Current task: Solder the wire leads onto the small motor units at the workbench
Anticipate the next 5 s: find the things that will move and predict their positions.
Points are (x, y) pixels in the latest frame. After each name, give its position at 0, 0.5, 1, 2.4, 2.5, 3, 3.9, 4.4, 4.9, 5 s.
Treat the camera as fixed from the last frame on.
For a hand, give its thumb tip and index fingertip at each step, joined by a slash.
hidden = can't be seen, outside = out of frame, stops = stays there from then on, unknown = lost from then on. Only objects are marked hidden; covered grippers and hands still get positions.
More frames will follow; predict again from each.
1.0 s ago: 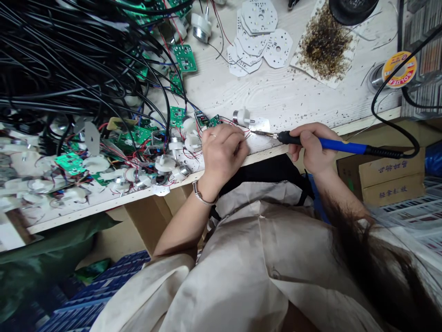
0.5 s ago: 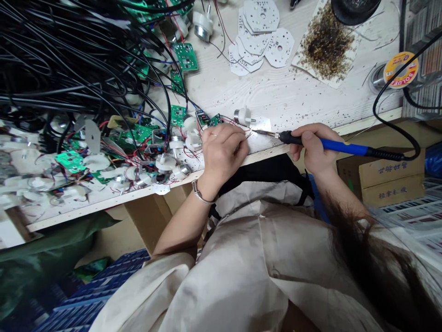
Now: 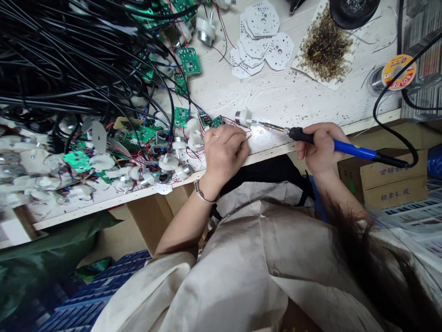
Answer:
blue soldering iron: (331, 144) (335, 140) (331, 140) (323, 129) (314, 126) (290, 132) (261, 117) (259, 110) (247, 111) (248, 112)
small motor with white gearbox: (244, 118) (245, 127) hidden hidden hidden hidden hidden hidden hidden hidden
white LED disc: (260, 136) (263, 132) (225, 136) (237, 133) stops
white LED disc: hidden hidden hidden (256, 100) (253, 118) hidden hidden hidden hidden hidden
left hand: (245, 139)/(246, 143) (252, 128)/(248, 114) (217, 142)/(219, 136) (236, 120)/(259, 102) (238, 125)/(256, 114) (257, 121)/(248, 122) (180, 121)/(194, 127) (201, 102)/(210, 111) (212, 104)/(218, 113) (214, 103)/(221, 112)
right hand: (319, 128)/(302, 132) (338, 127)/(324, 121) (331, 129)/(319, 122) (311, 126)/(316, 110) (304, 124)/(308, 107) (275, 131)/(273, 117) (257, 124)/(244, 107) (258, 119)/(241, 100) (246, 114)/(226, 100) (243, 113)/(227, 100)

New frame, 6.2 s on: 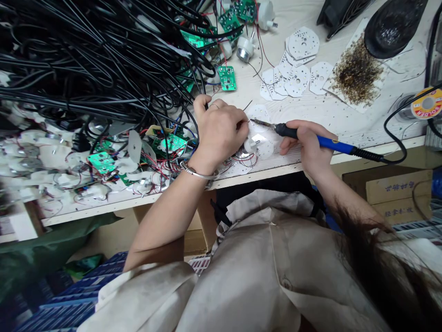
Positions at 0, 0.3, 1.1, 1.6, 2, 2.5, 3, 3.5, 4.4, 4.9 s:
blue soldering iron: (316, 139) (317, 139) (318, 134) (321, 134) (346, 147) (409, 137) (401, 131) (331, 137) (316, 136) (318, 142)
left hand: (244, 121)/(248, 127) (244, 120)/(247, 130) (245, 119)/(248, 130) (244, 118)/(247, 128) (245, 114)/(243, 121) (242, 100)/(233, 100) (248, 102)/(246, 112) (247, 112)/(249, 118) stops
right hand: (298, 125)/(284, 126) (300, 123)/(284, 125) (304, 118)/(287, 122) (312, 119)/(296, 117) (348, 130)/(334, 120) (420, 111)/(394, 105) (416, 104)/(393, 101) (326, 115)/(305, 117) (305, 115)/(288, 120) (311, 124)/(295, 121)

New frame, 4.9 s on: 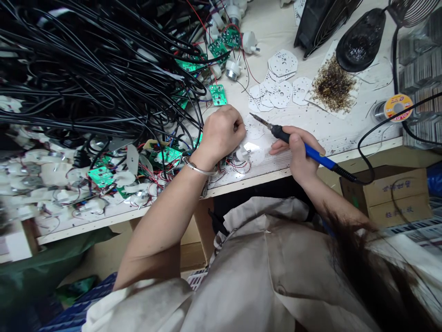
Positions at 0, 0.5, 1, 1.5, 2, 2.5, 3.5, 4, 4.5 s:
blue soldering iron: (303, 148) (328, 151) (317, 152) (307, 147) (307, 147) (306, 145) (325, 151) (326, 149) (312, 145)
small motor with white gearbox: (233, 69) (236, 69) (238, 99) stops
left hand: (237, 125)/(241, 129) (254, 101)/(257, 104) (244, 125)/(246, 129) (240, 132)/(244, 136) (240, 133)/(244, 139) (240, 133)/(244, 139) (258, 85)/(253, 88) (249, 100)/(244, 106) (240, 131)/(244, 135)
right hand: (293, 132)/(281, 130) (329, 135)/(314, 127) (311, 137)/(296, 134) (295, 130)/(281, 135) (296, 131)/(281, 136) (295, 130)/(279, 135) (328, 135)/(313, 126) (328, 133)/(311, 126) (302, 129)/(285, 133)

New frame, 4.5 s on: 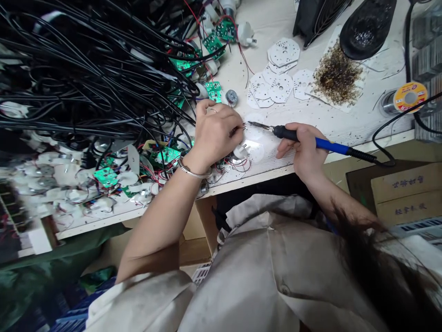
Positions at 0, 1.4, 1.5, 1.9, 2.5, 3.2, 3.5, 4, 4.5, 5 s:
blue soldering iron: (312, 141) (342, 143) (393, 135) (404, 120) (390, 133) (304, 138) (309, 137) (305, 138) (310, 138) (308, 125)
white LED disc: (254, 149) (254, 149) (254, 149) (254, 149) (254, 149) (254, 149) (254, 149) (254, 149) (254, 149) (236, 175)
white LED disc: (254, 125) (254, 125) (254, 125) (254, 125) (254, 125) (254, 125) (254, 125) (254, 125) (254, 125) (241, 140)
left hand: (238, 129)/(243, 132) (241, 126)/(241, 132) (242, 124)/(240, 132) (243, 124)/(241, 132) (242, 126)/(243, 131) (240, 126)/(242, 133) (240, 126)/(241, 132) (239, 126)/(241, 131) (239, 126)/(241, 131) (226, 146)/(228, 149)
right hand: (301, 124)/(285, 129) (352, 118)/(328, 118) (398, 110)/(372, 109) (411, 89)/(381, 95) (398, 103)/(371, 110) (288, 120)/(280, 128) (295, 119)/(285, 127) (289, 120)/(280, 128) (301, 119)/(288, 126) (289, 126)/(285, 109)

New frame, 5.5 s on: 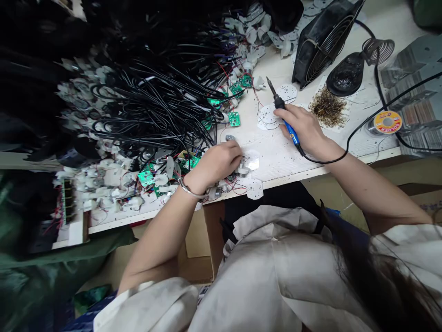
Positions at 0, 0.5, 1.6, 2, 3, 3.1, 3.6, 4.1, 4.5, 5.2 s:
blue soldering iron: (287, 123) (288, 138) (291, 152) (292, 158) (313, 153) (312, 153) (306, 155) (304, 157) (302, 158) (376, 142)
left hand: (237, 154)/(238, 158) (231, 121)/(232, 130) (250, 150)/(251, 154) (253, 150)/(255, 158) (253, 145)/(256, 149) (253, 144)/(257, 147) (255, 141)/(258, 144) stops
right hand: (284, 122)/(273, 113) (283, 134)/(270, 127) unknown

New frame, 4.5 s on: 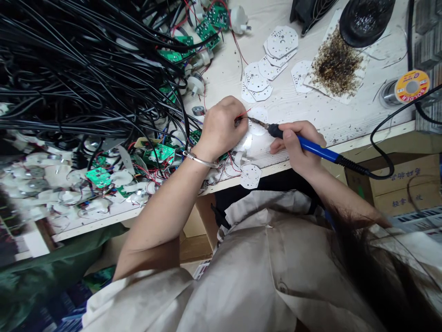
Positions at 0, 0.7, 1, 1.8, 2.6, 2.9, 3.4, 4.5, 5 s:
blue soldering iron: (304, 142) (397, 118) (393, 111) (322, 143) (318, 143) (320, 143) (325, 144) (278, 142) (280, 139)
small motor with white gearbox: (195, 85) (195, 85) (195, 85) (195, 85) (195, 85) (195, 85) (195, 85) (215, 81) (243, 107)
left hand: (242, 118)/(247, 122) (244, 118)/(245, 121) (248, 120)/(247, 115) (246, 123)/(248, 124) (243, 126)/(248, 128) (243, 126)/(247, 129) (242, 125)/(247, 129) (225, 84)/(223, 79) (247, 118)/(248, 121)
right hand: (284, 129)/(278, 129) (402, 93)/(384, 91) (400, 83)/(381, 84) (312, 125)/(297, 128) (303, 126)/(291, 130) (309, 126)/(295, 130) (315, 126)/(302, 127) (266, 141)/(260, 126) (267, 139)/(262, 123)

